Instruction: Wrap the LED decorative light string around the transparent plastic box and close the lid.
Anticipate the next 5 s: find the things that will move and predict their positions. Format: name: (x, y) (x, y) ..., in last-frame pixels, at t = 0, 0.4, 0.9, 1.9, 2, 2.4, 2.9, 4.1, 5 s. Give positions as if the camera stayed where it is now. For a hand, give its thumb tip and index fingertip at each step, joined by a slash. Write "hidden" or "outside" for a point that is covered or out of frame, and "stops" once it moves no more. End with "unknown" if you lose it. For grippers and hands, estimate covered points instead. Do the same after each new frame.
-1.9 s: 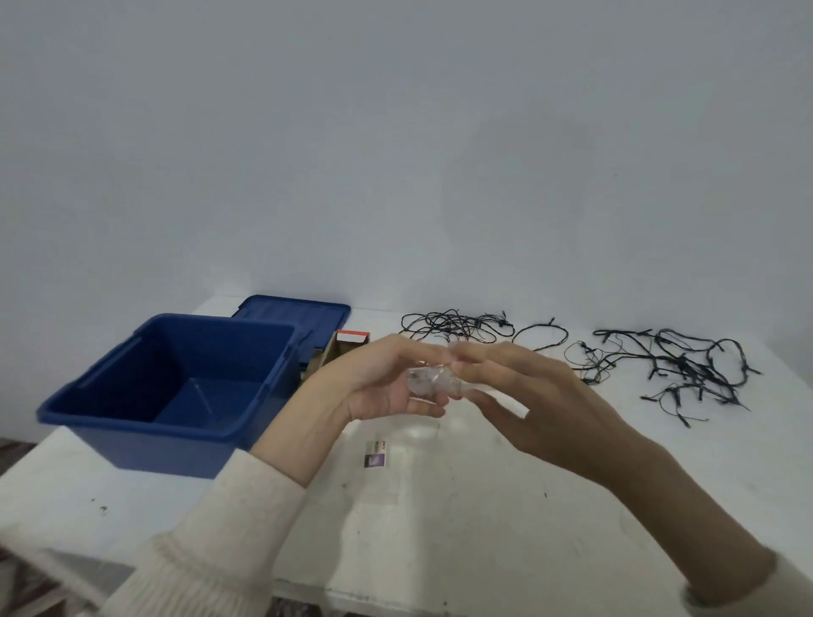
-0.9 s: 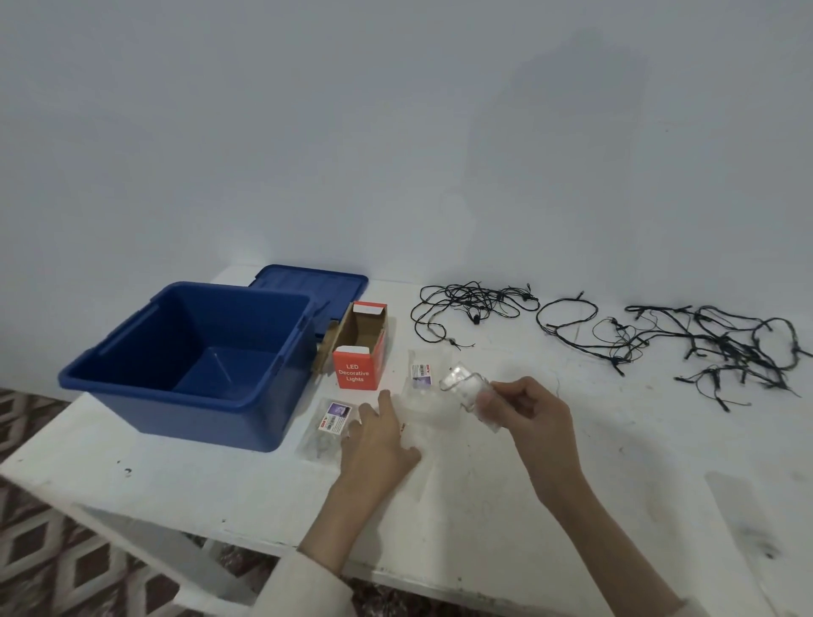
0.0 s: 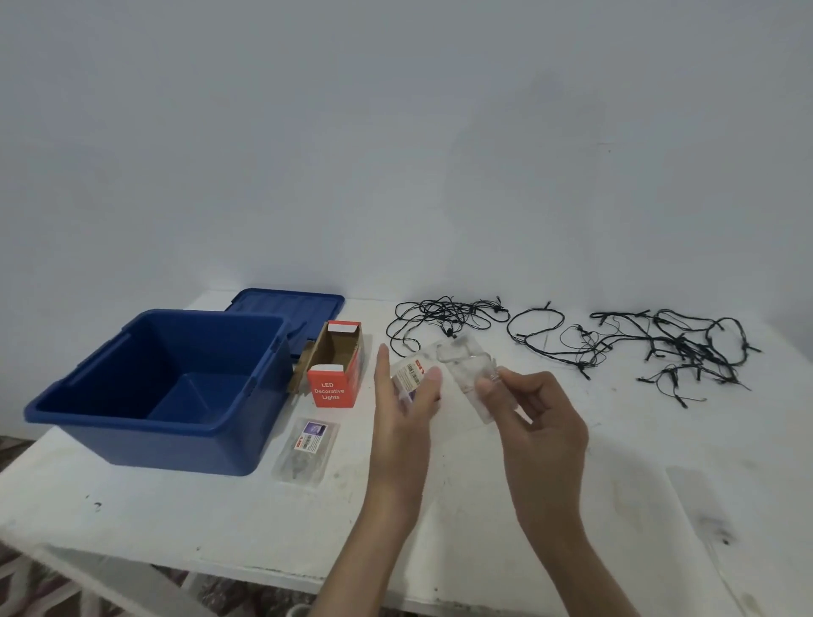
LED string light with clear battery case: (473, 377) (476, 383) (475, 380) (464, 397) (459, 399) (462, 400) (459, 391) (470, 388) hidden
clear plastic box with purple label: (415, 384) (431, 391) (440, 388) (450, 395) (449, 397) (452, 397) (450, 386) (467, 382) (344, 445)
left hand: (438, 367)/(390, 329) (429, 351)/(437, 335) (437, 350)/(441, 341) (449, 344)/(469, 350) (448, 345)/(470, 359) (450, 344)/(455, 352) (444, 334)/(450, 337) (439, 351)/(478, 352) (368, 450)/(338, 413)
right hand: (485, 380)/(496, 387) (491, 383)/(500, 395) (484, 388)/(498, 398) (491, 394)/(453, 384) (494, 383)/(489, 347) (510, 391)/(500, 358) (497, 398)/(471, 356) (440, 425)/(504, 333) (405, 455)/(382, 411)

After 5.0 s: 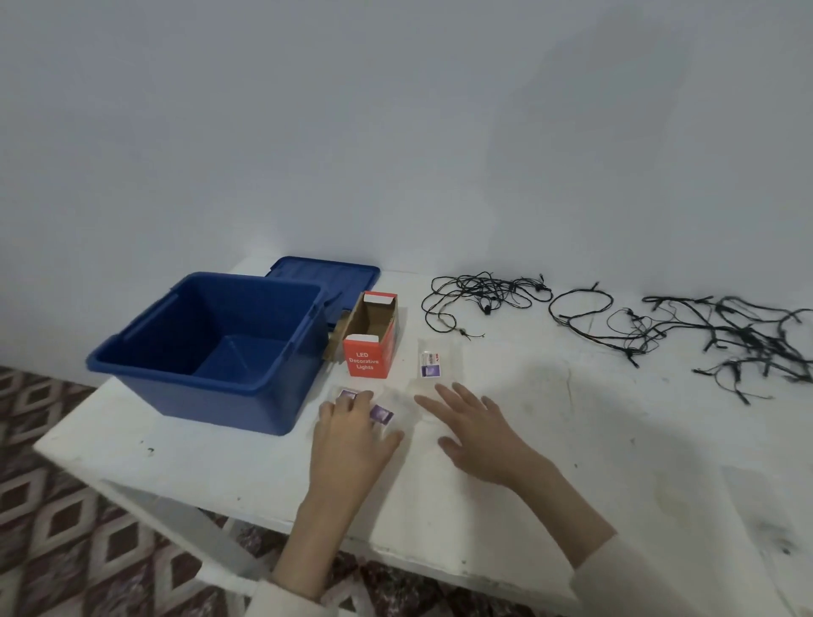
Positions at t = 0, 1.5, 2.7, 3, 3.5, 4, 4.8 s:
clear plastic box with purple label: (379, 415) (426, 416) stops
LED string light with clear battery case: (761, 511) hidden outside outside outside outside outside
left hand: (402, 421)/(373, 383) (734, 522)/(711, 482) (737, 380)/(742, 380) (805, 274)/(773, 270) (812, 226)/outside (788, 286)/outside (788, 225)/outside
right hand: (438, 429)/(416, 384) (738, 490)/(766, 460) outside/(791, 291) outside/(804, 220) outside outside outside

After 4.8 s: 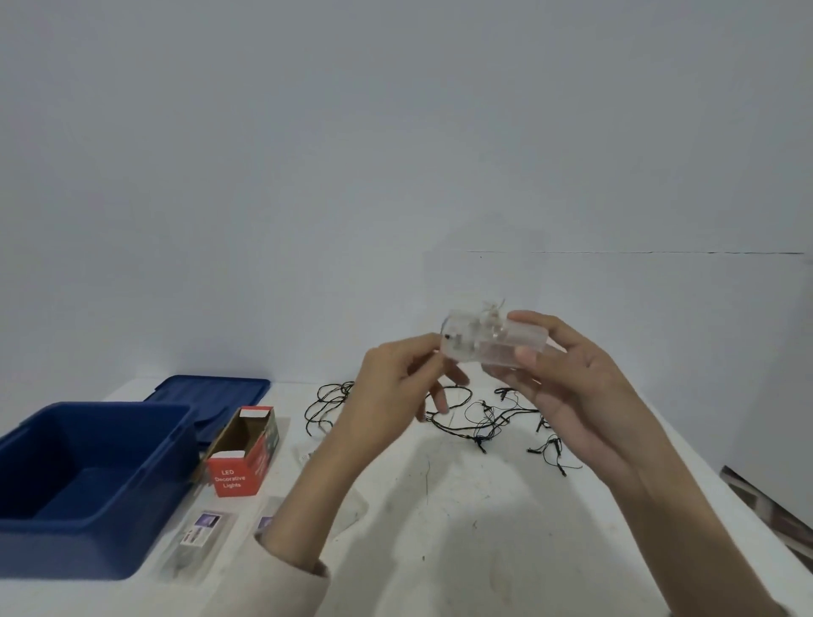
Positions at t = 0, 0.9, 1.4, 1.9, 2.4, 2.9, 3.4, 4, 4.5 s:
LED string light with clear battery case: (493, 340) (473, 394) (494, 333) (494, 368) (480, 348) (502, 335) (464, 404) (501, 339) (464, 389)
left hand: (449, 352)/(470, 362) (465, 351)/(474, 357) (475, 390)/(481, 358) (443, 404)/(473, 389) (451, 356)/(471, 359) (480, 421)/(486, 432) (447, 348)/(460, 357) (475, 419)/(485, 401) (446, 349)/(446, 360)
right hand: (519, 360)/(504, 320) (486, 406)/(482, 361) (514, 343)/(516, 323) (487, 380)/(488, 351) (512, 358)/(497, 330) (504, 345)/(526, 327) (493, 415)/(479, 373) (508, 356)/(533, 331) (475, 402)/(477, 368)

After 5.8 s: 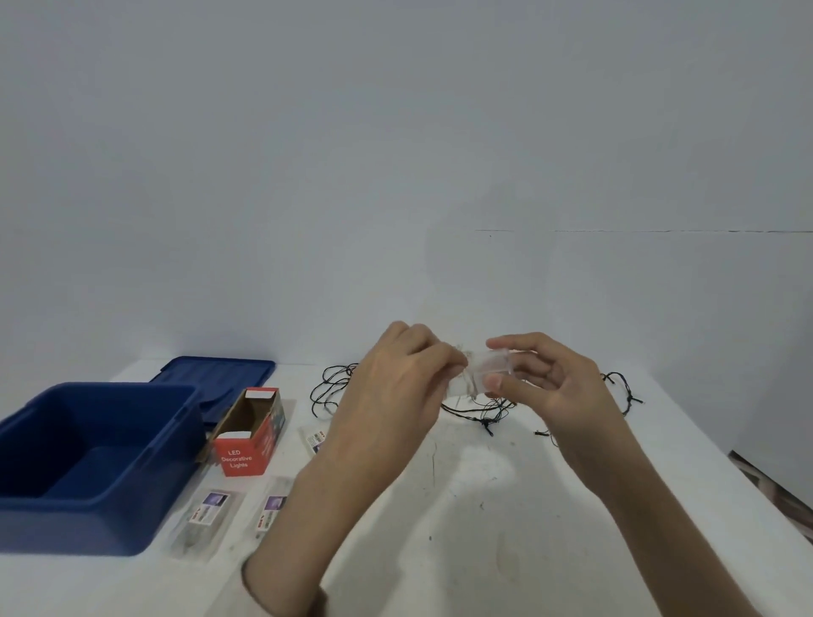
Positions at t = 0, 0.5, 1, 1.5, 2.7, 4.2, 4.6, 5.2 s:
LED string light with clear battery case: (475, 373) (452, 404) (396, 424) (402, 452) (464, 384) (443, 402) (451, 406) (449, 399)
clear plastic box with purple label: (348, 492) (348, 492) (350, 484) (351, 481) (424, 401) (434, 403) (442, 407) (441, 405)
left hand: (454, 362)/(458, 366) (456, 396)/(447, 359) (383, 399)/(373, 382) (375, 500)/(345, 437) (419, 403)/(398, 374) (412, 368)/(448, 376) (423, 367)/(438, 370) (428, 366)/(434, 364)
right hand: (482, 382)/(483, 346) (458, 412)/(468, 384) (402, 426)/(398, 410) (414, 453)/(413, 436) (478, 392)/(481, 376) (465, 426)/(469, 380) (472, 417)/(475, 390) (481, 414)/(471, 392)

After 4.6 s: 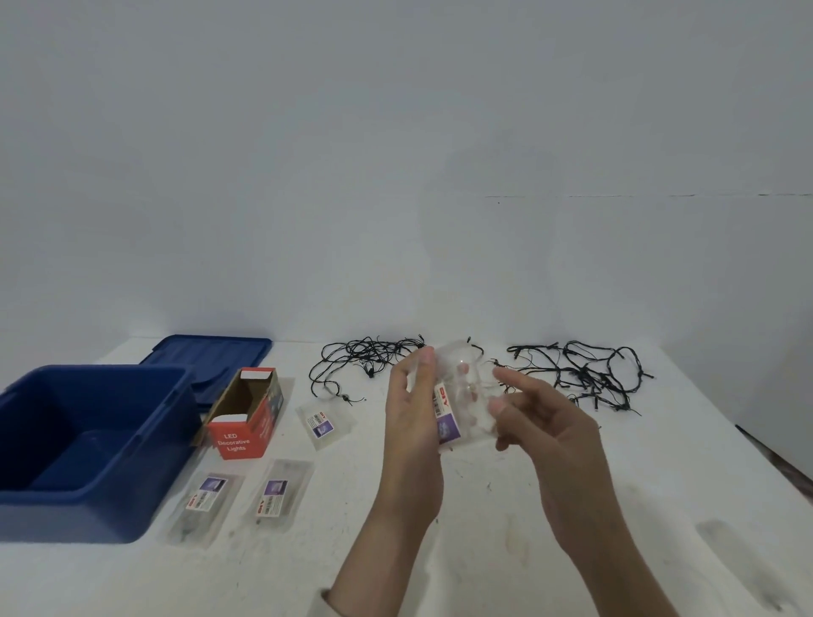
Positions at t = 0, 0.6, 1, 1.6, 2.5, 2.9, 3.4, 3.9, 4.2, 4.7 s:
LED string light with clear battery case: (466, 394) (464, 387) (470, 388) (469, 386) (445, 387) (444, 401) (382, 457) (347, 469) stops
clear plastic box with purple label: (457, 397) (454, 394) (460, 394) (461, 387) (440, 390) (446, 401) (384, 455) (349, 466) (342, 470) (342, 470)
LED string light with clear battery case: (744, 565) (744, 565) (744, 565) (744, 565) (744, 565) (744, 565) (744, 565) (744, 565) (744, 565) (718, 554)
left hand: (432, 349)/(447, 351) (438, 348)/(443, 345) (435, 346)/(443, 343) (437, 337)/(441, 335) (421, 336)/(421, 327) (442, 381)/(425, 352) (396, 476)/(372, 412) (370, 474)/(332, 445) (506, 466)/(484, 435) (684, 543)/(664, 502)
right hand: (487, 403)/(490, 373) (498, 401)/(487, 377) (523, 404)/(494, 378) (523, 398)/(510, 366) (489, 420)/(493, 347) (442, 443)/(475, 339) (412, 486)/(407, 393) (421, 499)/(406, 448) (548, 485)/(540, 442) (725, 564)/(718, 516)

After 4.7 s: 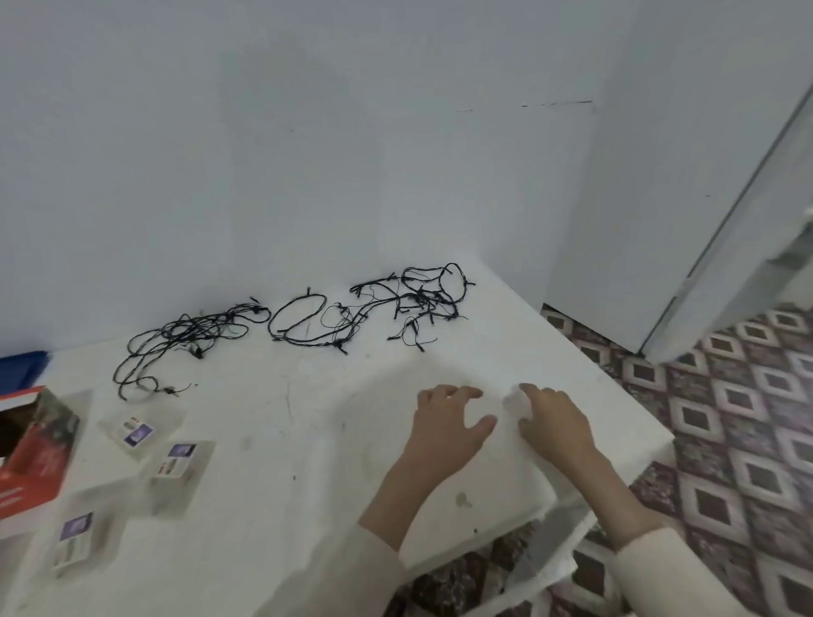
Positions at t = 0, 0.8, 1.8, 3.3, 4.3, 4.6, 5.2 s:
LED string light with clear battery case: (521, 410) (241, 310) (290, 206) (244, 334) (290, 299) (267, 350) (263, 314)
left hand: (492, 412)/(479, 385) (191, 327)/(212, 294) (296, 315)/(321, 296) (244, 254)/(260, 274) (274, 296)/(289, 312) (294, 320)/(296, 317) (291, 344)/(299, 347)
right hand: (528, 414)/(522, 381) (265, 301)/(266, 300) (313, 221)/(339, 195) (279, 349)/(283, 311) (300, 306)/(311, 288) (292, 357)/(305, 335) (298, 312)/(302, 305)

